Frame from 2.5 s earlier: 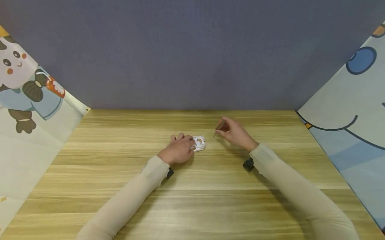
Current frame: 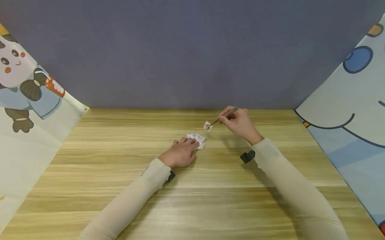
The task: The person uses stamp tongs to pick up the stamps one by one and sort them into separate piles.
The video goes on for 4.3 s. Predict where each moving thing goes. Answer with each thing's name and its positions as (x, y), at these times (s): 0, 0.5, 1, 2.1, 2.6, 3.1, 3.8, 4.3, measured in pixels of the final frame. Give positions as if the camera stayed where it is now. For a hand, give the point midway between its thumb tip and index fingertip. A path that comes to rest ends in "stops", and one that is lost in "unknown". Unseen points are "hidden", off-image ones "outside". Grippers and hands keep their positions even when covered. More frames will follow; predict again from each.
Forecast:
metal stamp tongs: (223, 116) (237, 113) (240, 116) (239, 118) (236, 115) (215, 124) (212, 126) (210, 116)
white stamp with brown picture: (208, 126) (222, 125) (226, 132) (229, 128) stops
white stamp with purple picture: hidden hidden hidden hidden hidden (198, 137) (198, 135) (196, 126)
left hand: (200, 150) (201, 149) (217, 144) (227, 140) (200, 135) (195, 145) (197, 146) (191, 140)
right hand: (221, 118) (235, 114) (239, 117) (238, 120) (231, 120) (214, 126) (210, 127) (208, 117)

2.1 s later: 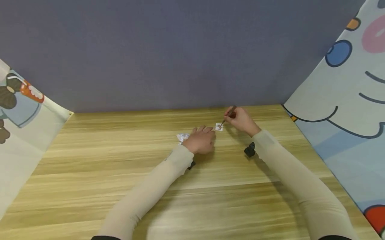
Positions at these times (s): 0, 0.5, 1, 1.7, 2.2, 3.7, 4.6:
metal stamp tongs: (228, 116) (224, 113) (204, 124) (201, 125) (199, 115) (157, 115) (191, 114)
white stamp with purple picture: hidden hidden (188, 137) (188, 136) (185, 126) (153, 130) (153, 130)
left hand: (216, 138) (190, 135) (185, 146) (187, 147) (180, 140) (154, 144) (187, 142)
right hand: (227, 118) (220, 118) (203, 125) (199, 127) (196, 117) (156, 121) (190, 116)

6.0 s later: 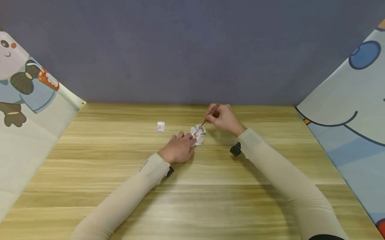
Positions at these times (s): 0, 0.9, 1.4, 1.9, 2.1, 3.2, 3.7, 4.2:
metal stamp tongs: (209, 115) (239, 114) (242, 113) (242, 107) (235, 107) (205, 121) (210, 117) (236, 109)
white stamp with brown picture: (200, 131) (230, 125) stops
white stamp with orange-brown picture: hidden (198, 133) (198, 133) (198, 133) (198, 133) (195, 132) (198, 127) (222, 122)
left hand: (198, 146) (229, 137) (228, 136) (201, 130) (193, 135) (194, 146) (195, 145) (216, 135)
right hand: (208, 117) (238, 116) (239, 117) (237, 110) (229, 112) (203, 124) (208, 118) (232, 111)

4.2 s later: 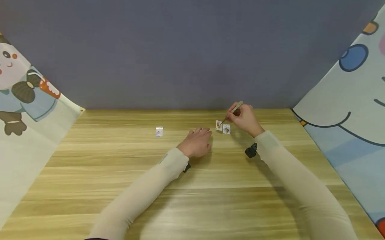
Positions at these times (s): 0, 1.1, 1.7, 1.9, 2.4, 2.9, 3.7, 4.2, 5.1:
metal stamp tongs: (232, 112) (235, 118) (223, 117) (215, 122) (208, 124) (209, 123) (207, 124) (206, 120) (204, 118)
left hand: (213, 138) (225, 142) (206, 145) (196, 145) (193, 148) stops
right hand: (229, 114) (234, 120) (221, 119) (214, 124) (206, 127) (207, 125) (207, 125) (205, 121) (203, 119)

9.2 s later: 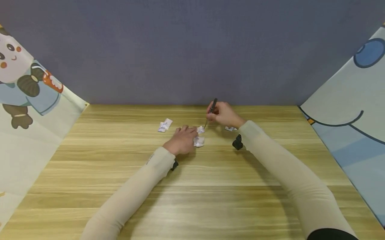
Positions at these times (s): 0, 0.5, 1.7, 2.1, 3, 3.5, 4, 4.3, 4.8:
metal stamp tongs: (211, 113) (212, 111) (205, 115) (206, 106) (173, 110) (177, 110) (195, 109) (205, 115) (210, 120)
white stamp with lilac picture: (200, 130) (200, 130) (201, 131) (196, 123) (166, 126) (167, 122) stops
left hand: (197, 140) (200, 141) (198, 144) (193, 140) (165, 135) (165, 134) (176, 133) (186, 145) (197, 145)
right hand: (209, 115) (210, 113) (205, 117) (204, 108) (171, 112) (175, 111) (194, 110) (204, 118) (208, 123)

